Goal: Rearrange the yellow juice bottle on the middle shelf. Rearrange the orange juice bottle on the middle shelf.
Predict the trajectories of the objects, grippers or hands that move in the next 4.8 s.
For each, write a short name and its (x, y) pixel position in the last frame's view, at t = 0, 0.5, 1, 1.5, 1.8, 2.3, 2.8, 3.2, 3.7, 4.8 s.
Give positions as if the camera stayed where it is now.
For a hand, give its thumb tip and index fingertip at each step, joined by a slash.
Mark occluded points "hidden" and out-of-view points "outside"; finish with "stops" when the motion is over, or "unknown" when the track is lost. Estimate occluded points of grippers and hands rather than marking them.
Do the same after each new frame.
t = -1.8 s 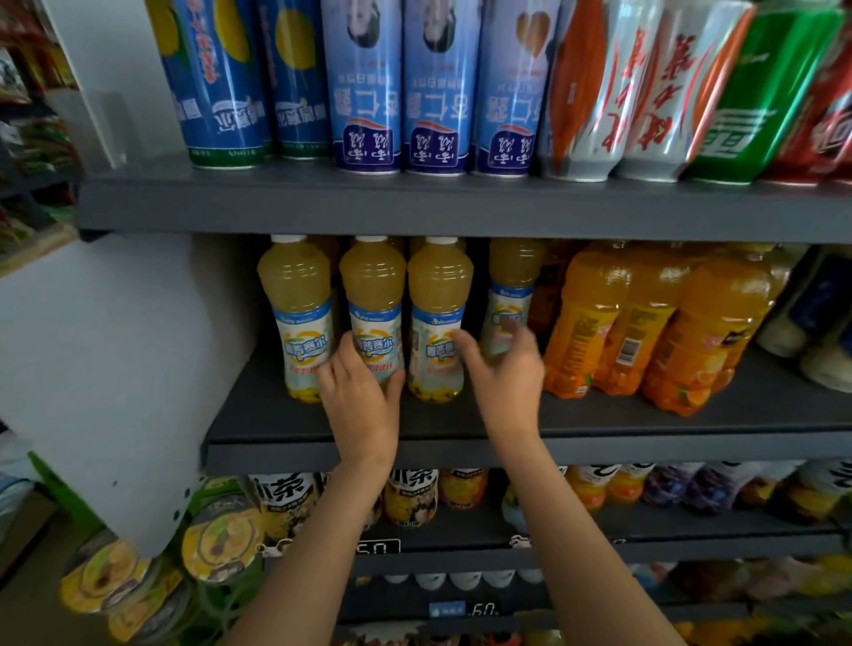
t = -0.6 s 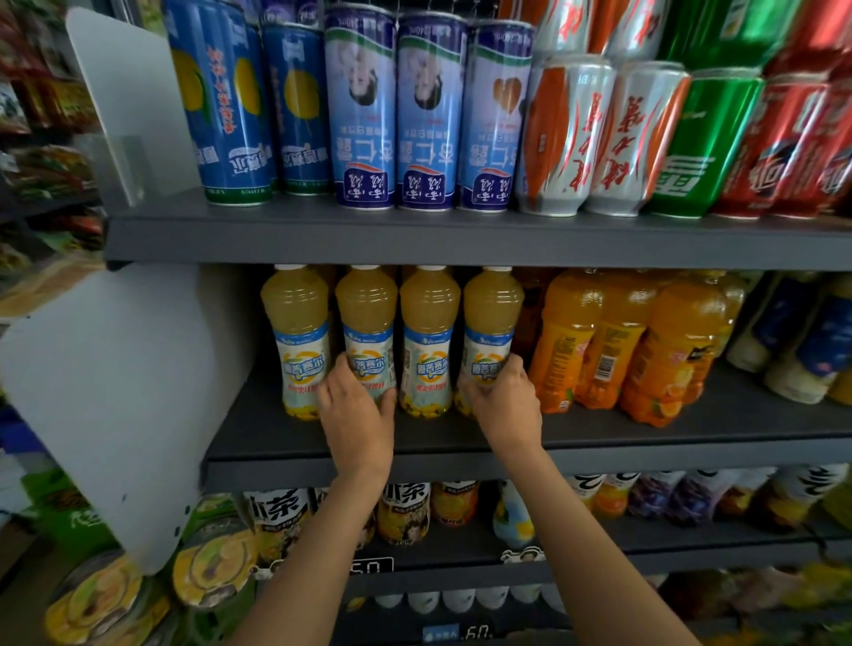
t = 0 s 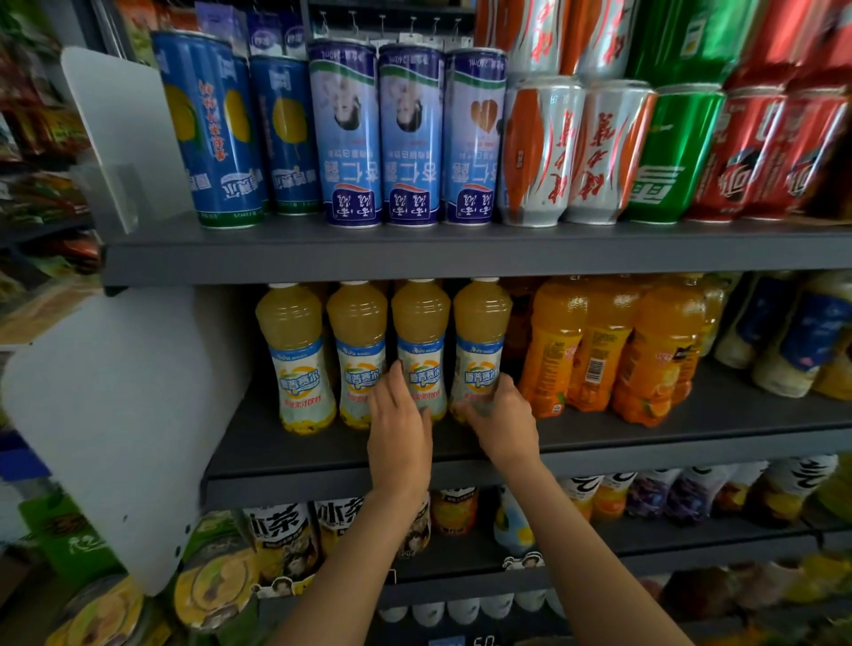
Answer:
orange juice bottle: (554, 346) (554, 346) (549, 335) (557, 334) (541, 324) (538, 324) (549, 324) (563, 322) (563, 322) hidden
orange juice bottle: (602, 346) (602, 346) (602, 346) (602, 346) (602, 346) (602, 346) (602, 346) (602, 346) (580, 344) (555, 343)
orange juice bottle: (658, 352) (658, 352) (651, 347) (648, 348) (649, 348) (650, 349) (651, 350) (652, 348) (651, 347) (617, 348)
left hand: (427, 408)/(396, 363) (510, 396)/(505, 355) (559, 381)/(511, 352) (560, 378)/(519, 356) (538, 364)/(501, 342) (537, 358)/(496, 346) (543, 359)/(500, 340) (568, 356)/(533, 344) (594, 384)/(541, 361) (573, 370)/(515, 341)
right hand: (456, 403)/(486, 383) (590, 363)/(598, 359) (633, 381)/(675, 355) (634, 382)/(672, 365) (632, 383)/(670, 368) (631, 385)/(668, 368) (632, 385)/(669, 362) (632, 383)/(669, 358) (632, 383)/(670, 362) (606, 380)/(635, 353)

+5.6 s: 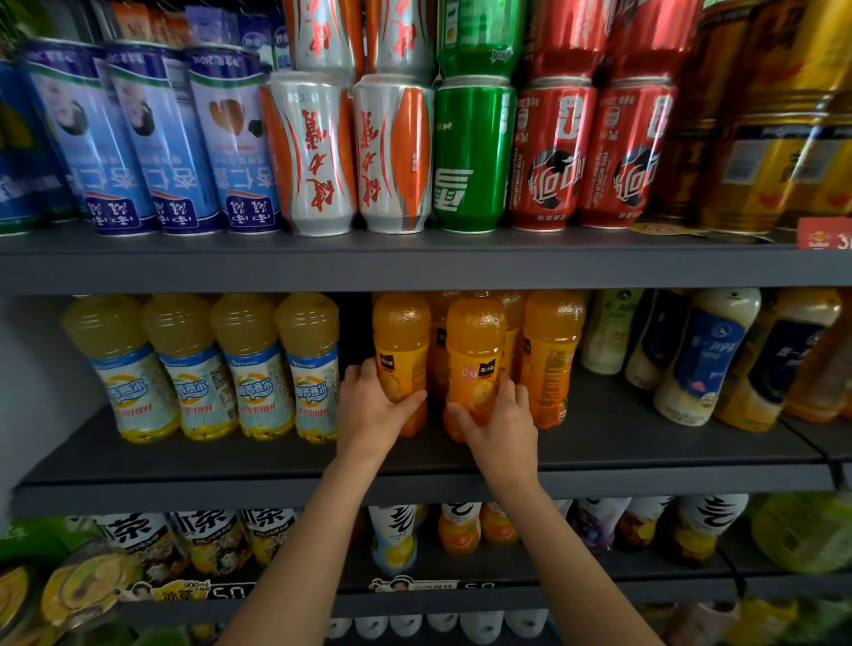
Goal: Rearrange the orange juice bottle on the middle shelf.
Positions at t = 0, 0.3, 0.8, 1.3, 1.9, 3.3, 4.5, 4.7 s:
orange juice bottle: (401, 361) (401, 359) (403, 363) (400, 361) (395, 359) (387, 359) stops
orange juice bottle: (474, 365) (468, 364) (467, 364) (456, 361) (453, 360) (442, 359) stops
left hand: (421, 388)/(377, 357) (431, 394)/(375, 353) (412, 396)/(395, 351) (421, 398)/(373, 364) (419, 395)/(365, 357) (404, 397)/(362, 358) (446, 408)/(415, 361) (446, 411)/(414, 362)
right hand: (451, 400)/(498, 366) (446, 399)/(491, 366) (447, 398)/(492, 363) (435, 400)/(478, 375) (425, 383)/(472, 349) (423, 400)/(465, 366) (517, 383)/(569, 364) (517, 399)/(547, 371)

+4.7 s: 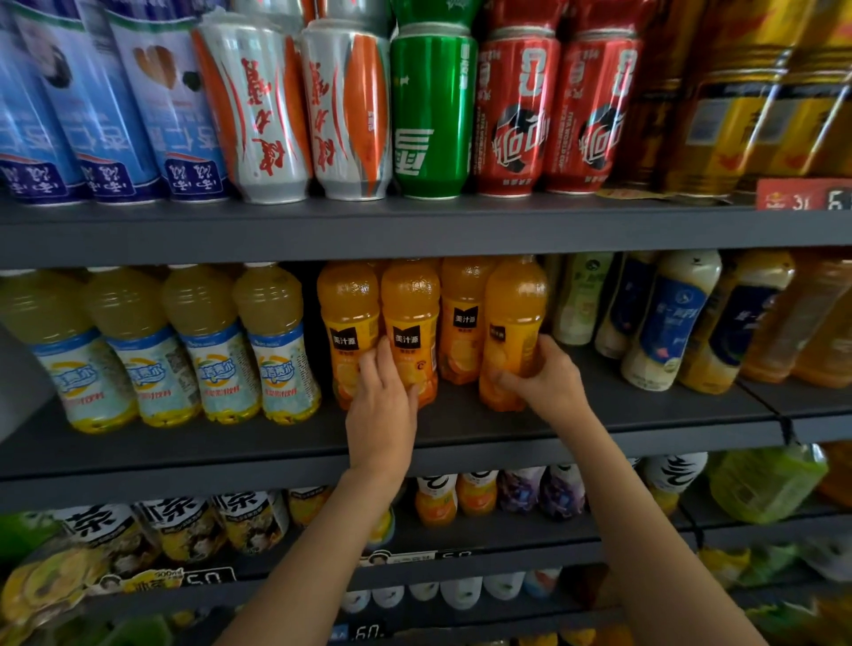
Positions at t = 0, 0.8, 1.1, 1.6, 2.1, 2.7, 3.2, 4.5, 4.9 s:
orange juice bottle: (511, 333) (479, 338) (472, 336) (468, 331) (467, 332) (471, 334) (466, 334) (478, 316) (474, 334)
orange juice bottle: hidden (516, 303) (516, 303) (516, 303) (512, 300) (577, 316) (582, 314) (531, 347) (584, 309)
left hand: (418, 386)/(383, 337) (416, 398)/(383, 344) (422, 395)/(385, 345) (430, 387)/(386, 345) (487, 378)/(436, 343) (492, 390)/(451, 362) (489, 386)/(436, 352) (566, 371)/(516, 352) (499, 375)/(445, 342)
right hand: (489, 371)/(518, 342) (450, 380)/(493, 348) (444, 380)/(489, 353) (440, 389)/(482, 366) (490, 329)/(514, 301) (553, 351)/(586, 332) (559, 347)/(595, 329) (525, 404)/(545, 372) (562, 339)/(607, 317)

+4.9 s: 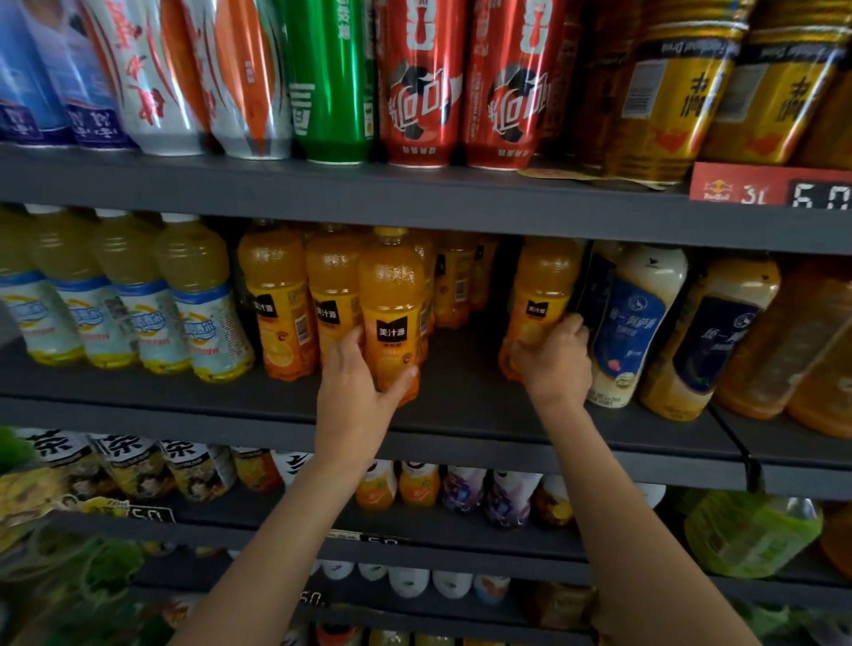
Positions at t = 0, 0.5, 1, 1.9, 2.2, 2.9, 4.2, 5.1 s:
orange juice bottle: (394, 317) (393, 315) (386, 314) (383, 316) (376, 297) stops
orange juice bottle: (454, 281) (454, 281) (465, 276) (464, 303) (470, 327) (402, 341) (438, 340) (467, 302)
left hand: (414, 364)/(366, 322) (415, 359)/(365, 327) (414, 358)/(365, 327) (412, 358)/(364, 325) (438, 356)/(375, 318) (427, 370)/(402, 335) (469, 365)/(440, 334) (397, 367)/(371, 339)
right hand: (509, 337)/(566, 320) (447, 317)/(470, 302) (456, 303)/(478, 290) (440, 349)/(474, 319) (439, 393)/(475, 352) (461, 295)/(477, 284) (482, 352)/(481, 326) (448, 347)/(478, 314)

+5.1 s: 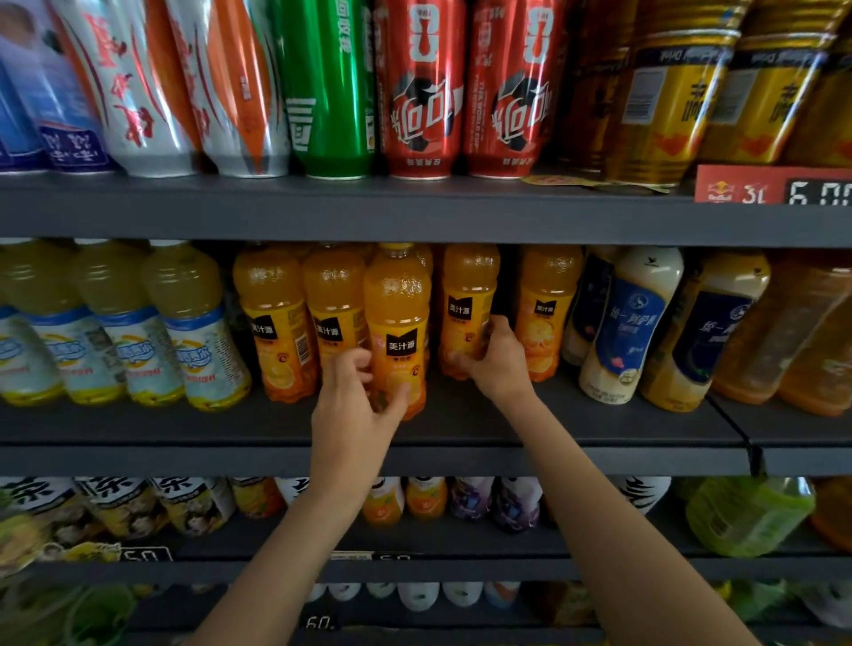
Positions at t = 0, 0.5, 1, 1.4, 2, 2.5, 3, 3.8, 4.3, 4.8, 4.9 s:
orange juice bottle: (546, 310) (546, 310) (546, 310) (546, 310) (546, 310) (546, 310) (546, 310) (545, 310) (464, 327) stops
orange juice bottle: (467, 309) (463, 307) (460, 304) (460, 303) (458, 306) (458, 307) (454, 299) (451, 303) hidden hidden hidden
left hand: (406, 381)/(377, 354) (413, 383)/(369, 349) (414, 381)/(370, 346) (414, 381)/(370, 348) (413, 380)/(370, 348) (414, 379)/(371, 348) (413, 379)/(370, 346) (413, 379)/(370, 348) (414, 379)/(372, 347) (416, 368)/(380, 340) (417, 364)/(380, 338)
right hand: (450, 355)/(477, 320) (448, 345)/(484, 311) (437, 338)/(482, 316) (436, 342)/(487, 315) (435, 345)/(474, 311) (435, 343)/(486, 312) (437, 335)/(471, 308) (521, 343)/(566, 311) (438, 370)/(481, 329) stops

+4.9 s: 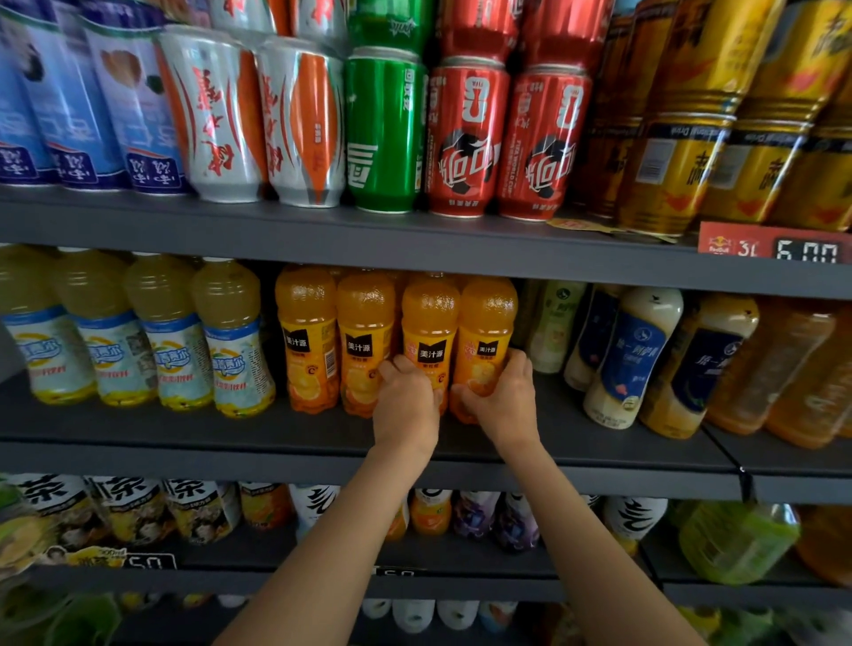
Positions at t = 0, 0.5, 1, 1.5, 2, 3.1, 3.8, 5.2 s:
orange juice bottle: (309, 340) (309, 340) (309, 340) (309, 340) (309, 340) (315, 331) (313, 333) (329, 341)
left hand: (437, 383)/(403, 357) (412, 395)/(389, 359) (382, 380)/(337, 352) (387, 374)/(337, 337) (386, 379)/(335, 337) (326, 397)/(283, 355) (319, 383)/(290, 348) (568, 372)/(545, 348)
right hand: (455, 384)/(498, 349) (458, 396)/(491, 350) (465, 385)/(494, 351) (457, 382)/(501, 352) (461, 389)/(496, 355) (414, 387)/(453, 384) (462, 377)/(522, 361) (641, 383)/(659, 377)

